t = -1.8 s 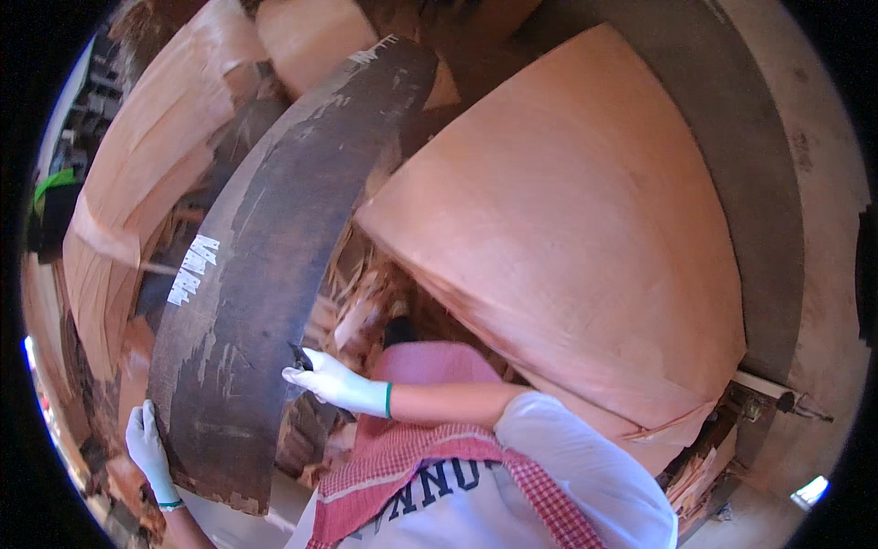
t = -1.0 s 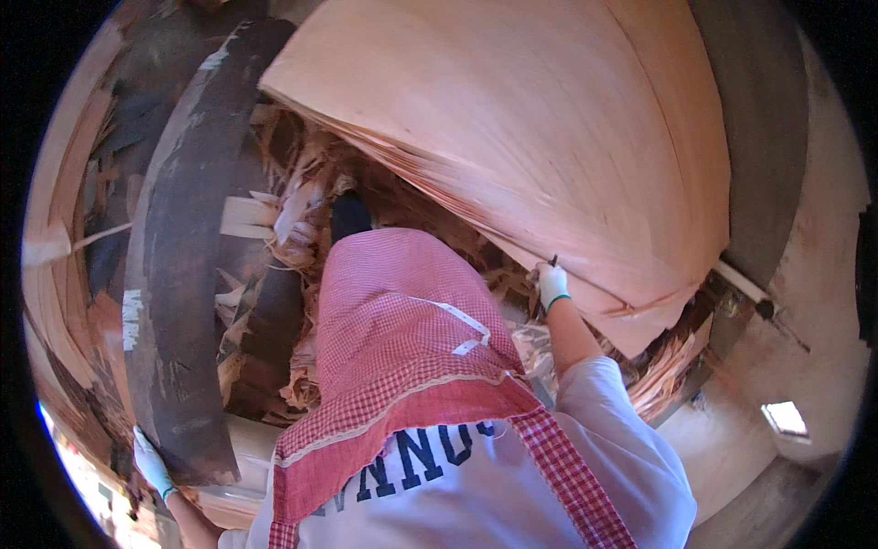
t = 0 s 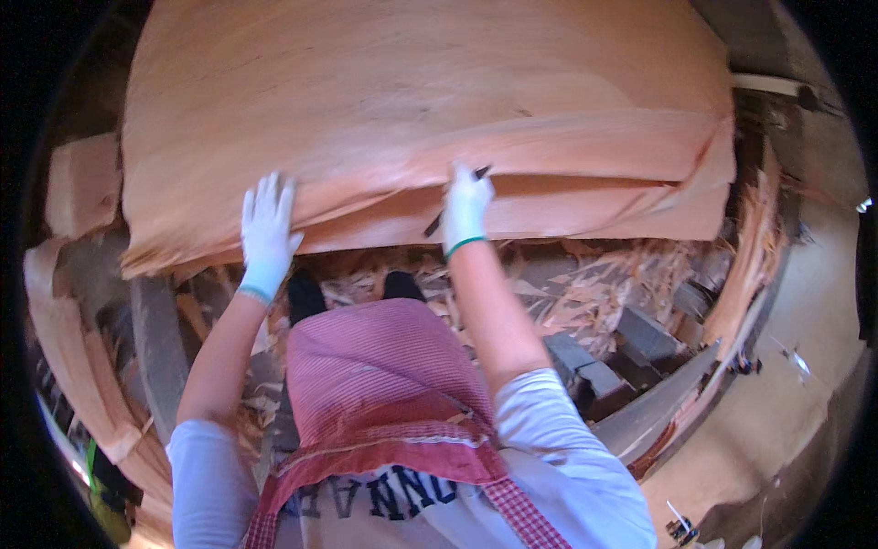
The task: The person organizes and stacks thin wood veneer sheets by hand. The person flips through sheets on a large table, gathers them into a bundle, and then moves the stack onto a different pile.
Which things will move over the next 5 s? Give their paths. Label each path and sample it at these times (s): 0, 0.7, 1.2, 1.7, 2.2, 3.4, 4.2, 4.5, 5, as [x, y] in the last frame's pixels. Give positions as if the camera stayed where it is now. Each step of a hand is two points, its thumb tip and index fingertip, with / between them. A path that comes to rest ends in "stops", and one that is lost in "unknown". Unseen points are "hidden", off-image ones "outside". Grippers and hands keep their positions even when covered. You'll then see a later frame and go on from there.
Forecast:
bundle of thin wood veneer sheets: [425, 82] [315, 24] [428, 34] [477, 64] [497, 109] [301, 62] outside outside outside
small black knife: [456, 202] [410, 136] [371, 83] [529, 159] [606, 214] [201, 150] [138, 78] hidden [163, 11]
left hand: [294, 232]/[290, 179] [291, 96]/[296, 100] [293, 171]/[292, 149] [303, 120]/[299, 96] [433, 276]/[433, 270] [175, 266]/[182, 244] [161, 261]/[164, 247] [154, 263]/[161, 246] [155, 311]/[152, 308]
right hand: [457, 159]/[459, 170] [361, 93]/[379, 58] [346, 80]/[354, 65] [562, 232]/[565, 237] [603, 198]/[602, 198] [206, 164]/[205, 134] [137, 86]/[136, 75] unknown

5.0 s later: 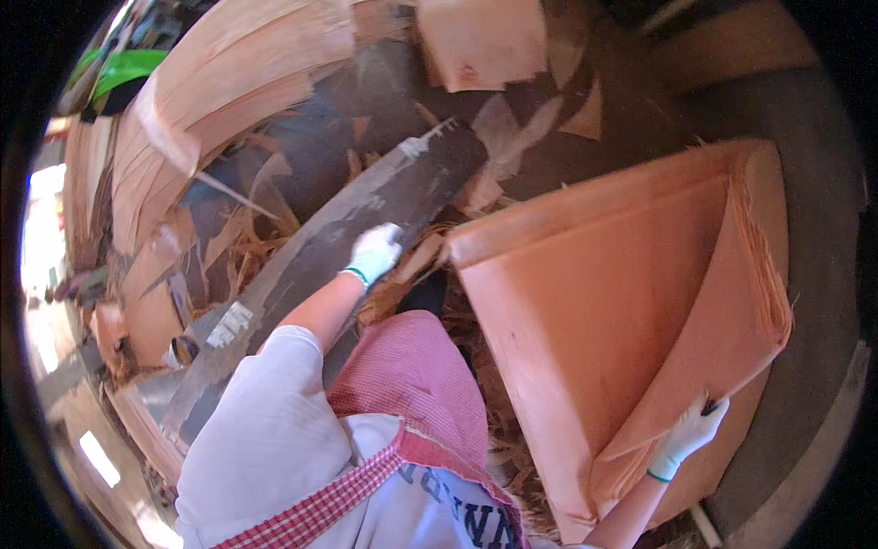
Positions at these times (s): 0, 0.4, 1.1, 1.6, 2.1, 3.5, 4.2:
bundle of thin wood veneer sheets: [720, 336] [714, 312] [716, 305] [711, 296] [713, 315] [743, 332] [698, 331]
long dark board: [322, 247] [324, 261] [258, 295] [243, 282] [258, 281] hidden [230, 346]
small black knife: [708, 408] [705, 382] [715, 364] [714, 356] [710, 343] [658, 372] [526, 277]
left hand: [396, 249]/[392, 233] [289, 247]/[276, 259] [218, 293]/[213, 309] [212, 286]/[209, 299] [220, 302]/[217, 305] [710, 180]/[680, 186] [681, 195]/[672, 204]
right hand: [706, 394]/[720, 392] [701, 374]/[710, 367] [710, 361]/[722, 356] [706, 357]/[718, 350] [698, 355]/[711, 346] [648, 373]/[666, 367] [537, 281]/[525, 281]

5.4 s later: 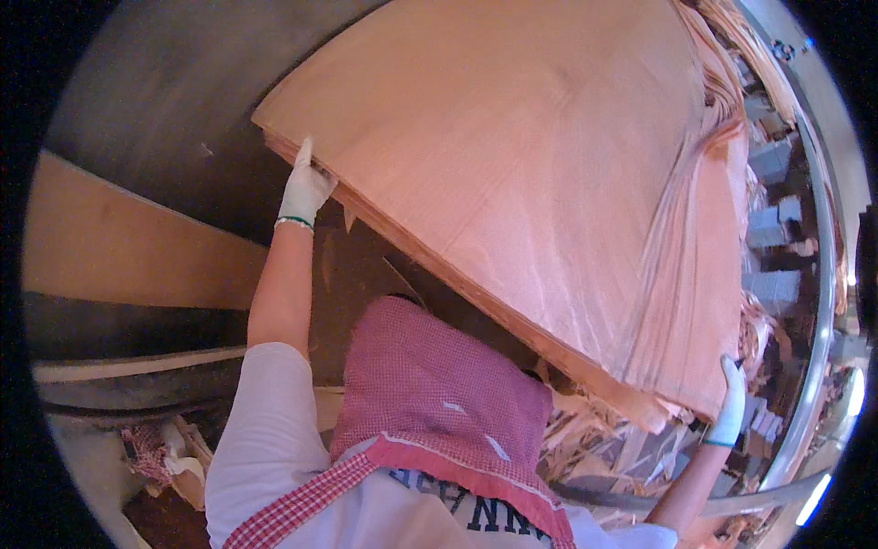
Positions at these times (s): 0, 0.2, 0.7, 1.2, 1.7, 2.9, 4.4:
bundle of thin wood veneer sheets: [535, 172] [517, 166] [575, 179] [598, 187] [584, 199] [607, 220] [614, 224]
small black knife: [737, 365] [726, 377] [673, 373] [667, 373] [656, 382] [673, 346] [670, 357]
left hand: [309, 136]/[321, 133] [306, 127]/[312, 119] [308, 81]/[307, 64] [456, 202]/[462, 176] [400, 155]/[380, 143] [405, 126]/[398, 123] [422, 135]/[410, 102]
right hand: [730, 361]/[731, 351] [716, 376]/[713, 368] [660, 363]/[669, 367] [656, 361]/[662, 362] [660, 356]/[661, 350] [662, 337]/[665, 338] [647, 351]/[672, 343]

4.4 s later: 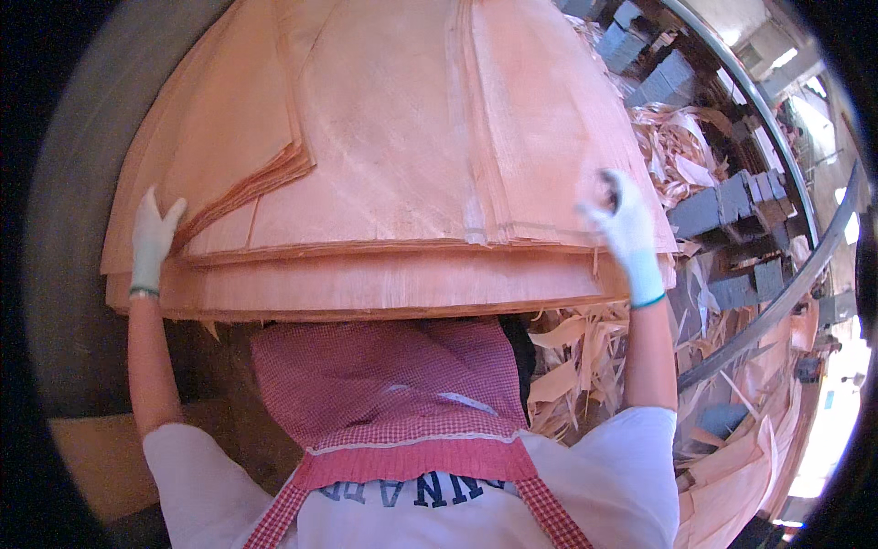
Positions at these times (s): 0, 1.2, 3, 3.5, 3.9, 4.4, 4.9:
bundle of thin wood veneer sheets: [391, 110] [277, 96] [487, 60] [506, 76] [490, 74] [504, 84] [482, 64]
small black knife: [609, 195] [577, 180] [619, 188] [686, 240] [673, 234] [691, 208] [600, 204]
left hand: [183, 206]/[161, 187] [146, 256]/[153, 256] [560, 143]/[555, 158] [555, 155]/[550, 153] [537, 160]/[534, 160] [538, 162]/[534, 161] [553, 137]/[552, 151]
right hand: [575, 211]/[599, 179] [569, 211]/[559, 167] [613, 187]/[621, 182] [678, 230]/[684, 229] [667, 233]/[674, 230] [690, 213]/[696, 213] [552, 182]/[557, 178]

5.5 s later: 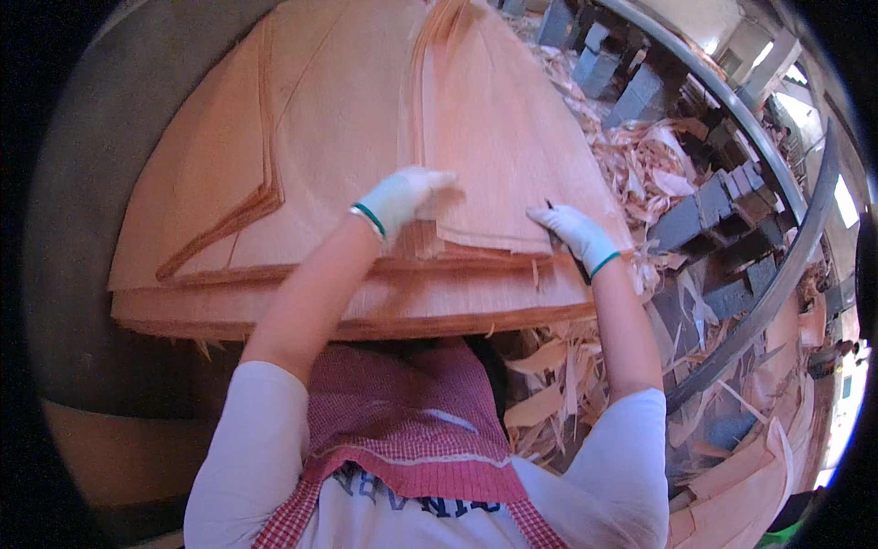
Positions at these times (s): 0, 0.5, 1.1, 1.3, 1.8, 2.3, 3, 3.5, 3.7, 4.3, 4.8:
bundle of thin wood veneer sheets: [370, 130] [322, 164] [254, 137] [258, 147] [258, 144] [251, 137] [259, 116] [223, 133] [270, 122] [235, 154] [285, 169]
small black knife: [568, 244] [563, 225] [593, 135] [598, 173] [569, 208] [568, 217] [582, 232] [589, 224] [606, 149] [600, 219] [564, 245]
left hand: [439, 181]/[439, 184] [238, 302]/[253, 308] [210, 262]/[212, 255] [208, 284]/[204, 284] [220, 245]/[221, 222] [177, 228]/[195, 195] [127, 205]/[126, 189] [101, 277]/[95, 274] [159, 287]/[191, 298] [158, 272]/[146, 252] [148, 265]/[157, 259]
right hand: [524, 210]/[537, 228] [545, 152]/[539, 150] [583, 79]/[576, 63] [586, 112]/[579, 97] [562, 128]/[554, 134] [558, 137]/[553, 136] [568, 162]/[566, 153] [572, 147]/[567, 143] [601, 87]/[592, 80] [589, 163]/[585, 153] [534, 214]/[541, 208]

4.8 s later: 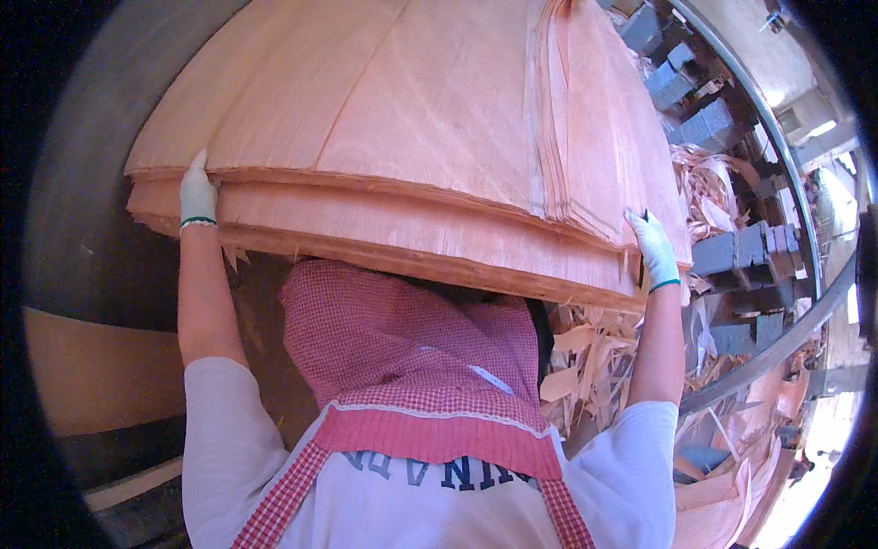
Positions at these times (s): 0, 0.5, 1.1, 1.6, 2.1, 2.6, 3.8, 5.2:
bundle of thin wood veneer sheets: [418, 89] [373, 73] [390, 84] [435, 138] [444, 136] [453, 137] [475, 137] [502, 140]
small black knife: [642, 247] [652, 273] [653, 292] [635, 285] [667, 249] [607, 262] [620, 311] [608, 274]
left hand: [204, 152]/[215, 149] [204, 160]/[206, 163] [209, 174]/[214, 179] [206, 197]/[201, 184] [193, 204]/[191, 196] [190, 191]/[196, 189] [195, 192]/[204, 185] [521, 202]/[517, 212]
right hand: [628, 213]/[629, 209] [636, 226]/[642, 220] [642, 246]/[645, 232] [626, 246]/[626, 242] [650, 247]/[658, 237] [590, 277]/[599, 239] [626, 267]/[628, 270] [596, 282]/[606, 256]

